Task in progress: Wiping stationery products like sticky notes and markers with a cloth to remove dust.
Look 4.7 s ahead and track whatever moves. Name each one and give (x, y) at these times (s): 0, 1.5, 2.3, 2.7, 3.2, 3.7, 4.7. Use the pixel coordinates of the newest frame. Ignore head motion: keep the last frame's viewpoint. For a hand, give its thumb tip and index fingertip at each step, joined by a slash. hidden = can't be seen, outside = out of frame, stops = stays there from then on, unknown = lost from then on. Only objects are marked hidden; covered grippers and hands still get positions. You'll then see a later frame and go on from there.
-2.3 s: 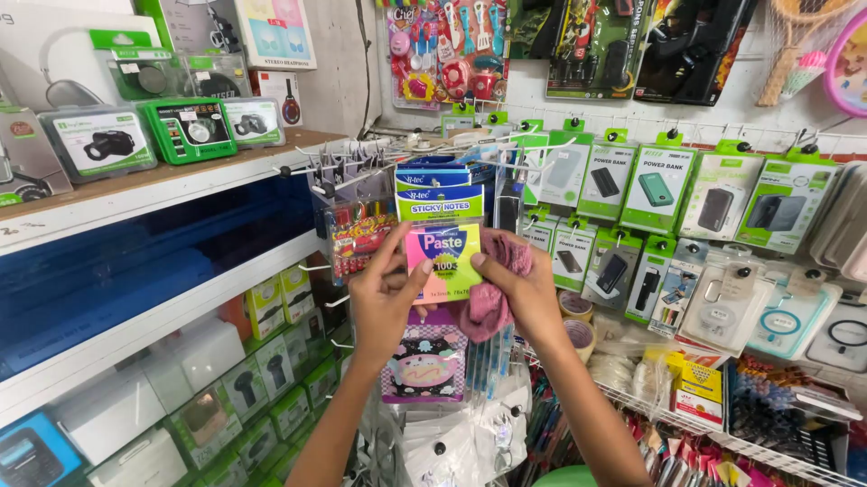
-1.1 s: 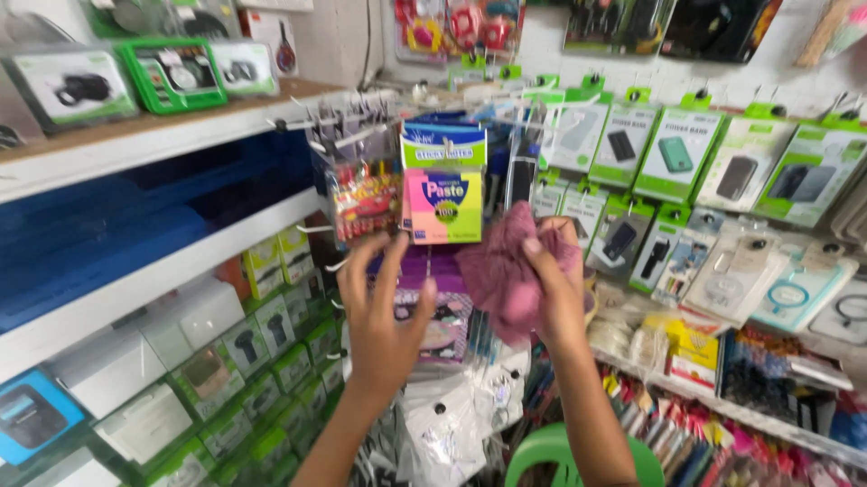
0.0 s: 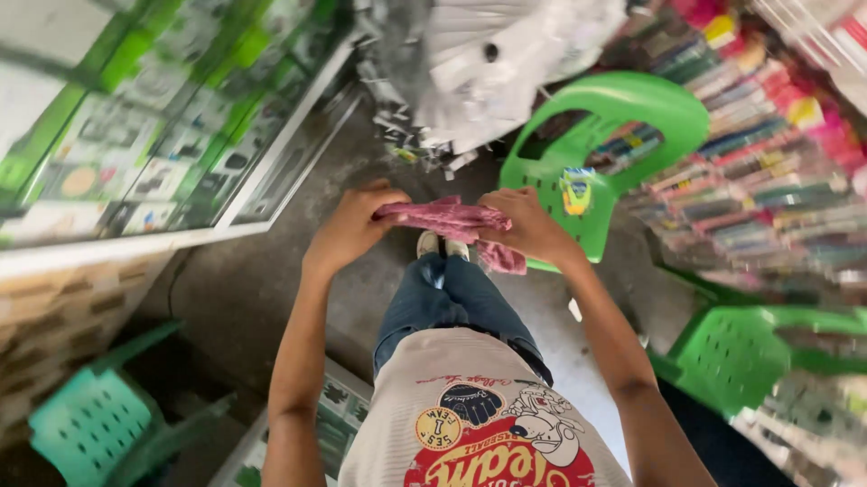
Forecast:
pink cloth: (447, 219) (249, 246) (524, 253) (695, 298) (668, 313) (603, 250) (730, 254)
lime green shaped sticky notes pack: (577, 191) (577, 191) (577, 191) (577, 191) (577, 191) (577, 191) (586, 220)
left hand: (403, 223)/(410, 209) (232, 290)/(264, 260) (507, 256)/(501, 189) (660, 296)/(683, 269) (686, 285)/(676, 264) (553, 240)/(555, 241) (605, 238)/(629, 220)
right hand: (478, 238)/(478, 206) (289, 249)/(279, 223) (553, 271)/(588, 210) (706, 328)/(734, 305) (718, 297)/(678, 277) (605, 252)/(617, 249) (727, 261)/(744, 258)

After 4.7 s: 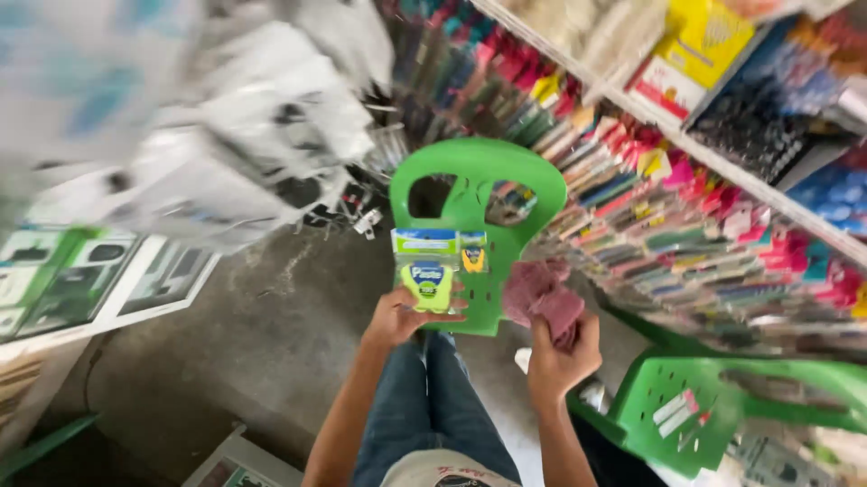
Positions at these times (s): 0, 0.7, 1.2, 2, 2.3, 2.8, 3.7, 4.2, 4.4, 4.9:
pink cloth: (542, 298) (88, 406) outside (94, 448) (162, 463) outside outside outside outside (183, 463)
lime green shaped sticky notes pack: (427, 271) (259, 215) (178, 219) (203, 208) (263, 289) (295, 260) (222, 241) (301, 233) (280, 252) (302, 228)
left hand: (413, 298)/(447, 271) (195, 334)/(250, 311) (18, 364)/(104, 312) (96, 368)/(198, 306) (211, 419)/(240, 330) (223, 371)/(271, 304) (124, 422)/(190, 347) (218, 362)/(285, 307) (193, 407)/(231, 331) (218, 364)/(265, 307)
right hand: (539, 306)/(558, 300) (99, 413)/(79, 400) outside (134, 461)/(58, 446) (167, 476)/(137, 418) outside/(134, 458) outside outside/(36, 406) outside (149, 414)/(135, 323)

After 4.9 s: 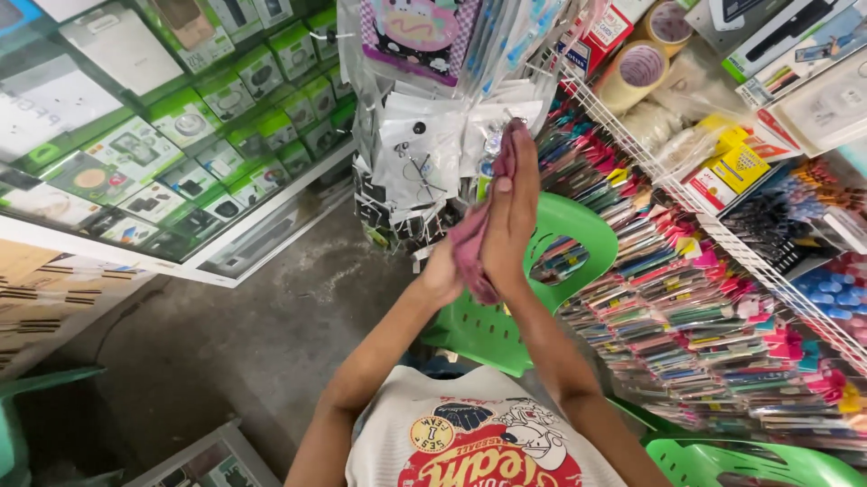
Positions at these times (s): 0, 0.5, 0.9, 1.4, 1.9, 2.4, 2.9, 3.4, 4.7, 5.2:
pink cloth: (482, 223) (469, 212) (456, 235) (484, 220) (504, 212) (475, 223) (532, 212) (534, 212) (554, 213) (512, 270)
lime green shaped sticky notes pack: (485, 179) (497, 156) (497, 187) (498, 179) (500, 172) (501, 164) (506, 184) (512, 210) (518, 250) (492, 238)
left hand: (464, 210)/(494, 191) (484, 199)/(511, 179) (458, 223)/(482, 203) (482, 233)/(493, 202) (501, 229)/(518, 204) (480, 194)/(503, 179) (500, 246)/(523, 221) (505, 247)/(521, 190) (509, 260)/(512, 226) (487, 243)/(484, 214)
right hand: (505, 176)/(519, 133) (477, 208)/(487, 165) (473, 230)/(471, 201) (499, 202)/(488, 183) (526, 191)/(530, 147) (507, 207)/(530, 159) (548, 203)/(569, 154) (519, 192)/(558, 151) (533, 175)/(526, 184) (484, 240)/(501, 209)

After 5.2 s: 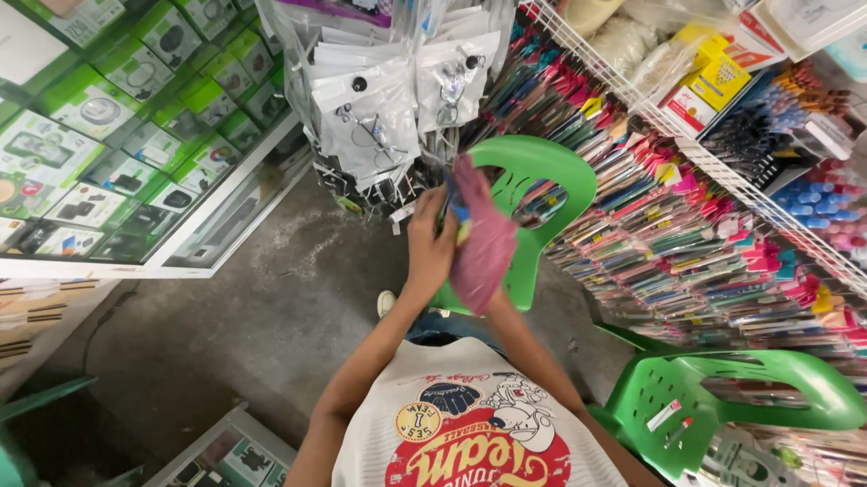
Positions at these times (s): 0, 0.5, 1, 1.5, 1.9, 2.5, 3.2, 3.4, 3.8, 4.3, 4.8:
pink cloth: (482, 243) (440, 231) (426, 216) (429, 196) (448, 189) (416, 260) (453, 168) (421, 216) (438, 212) (416, 193) (436, 179)
lime green shaped sticky notes pack: (458, 210) hidden hidden hidden (433, 256) (434, 209) (425, 223) (416, 182) (382, 208) (420, 160) (416, 216)
left hand: (454, 214)/(448, 183) (422, 206)/(456, 190) (417, 204)/(447, 176) (398, 210)/(439, 189) (405, 211)/(442, 199) (396, 209)/(442, 185) (386, 198)/(448, 172) (370, 198)/(438, 161) (327, 186)/(417, 149) (395, 177)/(441, 158) (419, 199)/(461, 171)
right hand: (448, 216)/(463, 178) (440, 226)/(458, 178) (435, 223)/(447, 166) (412, 254)/(428, 192) (435, 230)/(449, 224) (433, 262)/(429, 229) (444, 223)/(426, 196) (424, 254)/(414, 223) (432, 259)/(410, 243) (428, 225)/(419, 190) (433, 230)/(416, 208)

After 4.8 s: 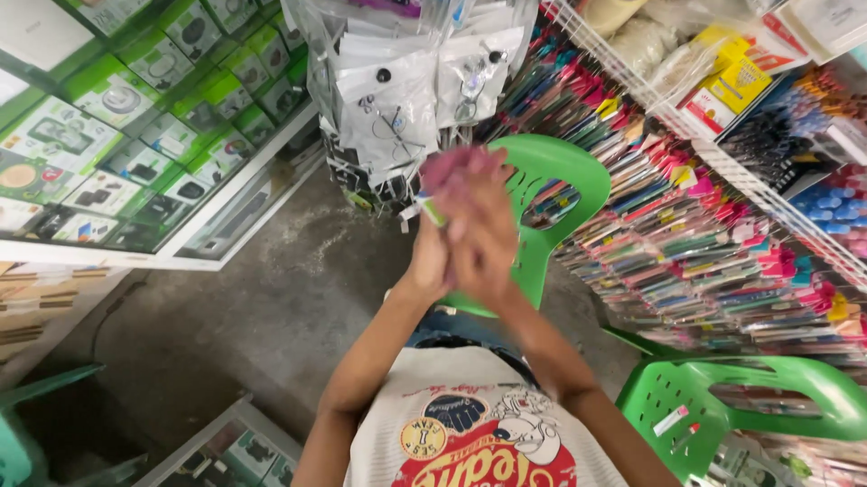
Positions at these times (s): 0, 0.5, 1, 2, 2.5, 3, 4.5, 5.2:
pink cloth: (458, 173) (486, 139) (451, 210) (501, 233) (490, 202) (510, 173) (489, 122) (513, 183)
lime green shaped sticky notes pack: (433, 211) (451, 210) (435, 162) (482, 230) (469, 241) (470, 207) (464, 206) (467, 200)
left hand: (438, 194)/(480, 167) (404, 188)/(473, 164) (445, 171)/(477, 146) (476, 204)/(478, 173) (461, 191)/(492, 190) (461, 191)/(500, 185) (438, 169)/(495, 172) (426, 197)/(476, 174)
right hand: (453, 225)/(436, 202) (479, 202)/(464, 172) (452, 234)/(445, 216) (523, 225)/(517, 191) (485, 226)/(476, 206) (492, 216)/(490, 194) (477, 185)/(461, 148) (506, 207)/(509, 170)

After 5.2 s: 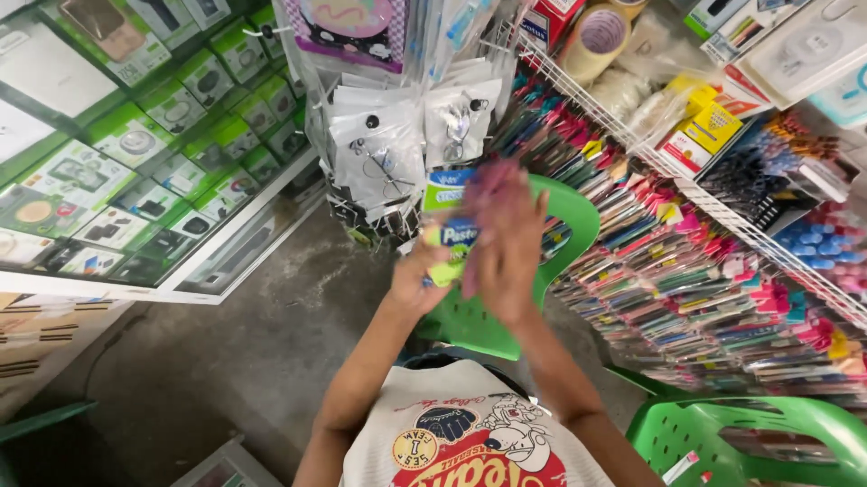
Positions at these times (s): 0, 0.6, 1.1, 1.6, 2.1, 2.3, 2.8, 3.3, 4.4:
pink cloth: (490, 210) (492, 248) (475, 251) outside outside outside outside outside (546, 318)
lime green shaped sticky notes pack: (451, 227) (438, 237) (429, 206) outside outside outside outside outside hidden
left hand: (413, 225)/(459, 204) (428, 245)/(431, 211) (415, 236)/(373, 177) outside outside outside outside outside (490, 306)/(492, 309)
right hand: (485, 232)/(486, 198) (499, 215)/(488, 193) (459, 216)/(464, 188) outside outside outside outside outside (550, 310)/(559, 304)

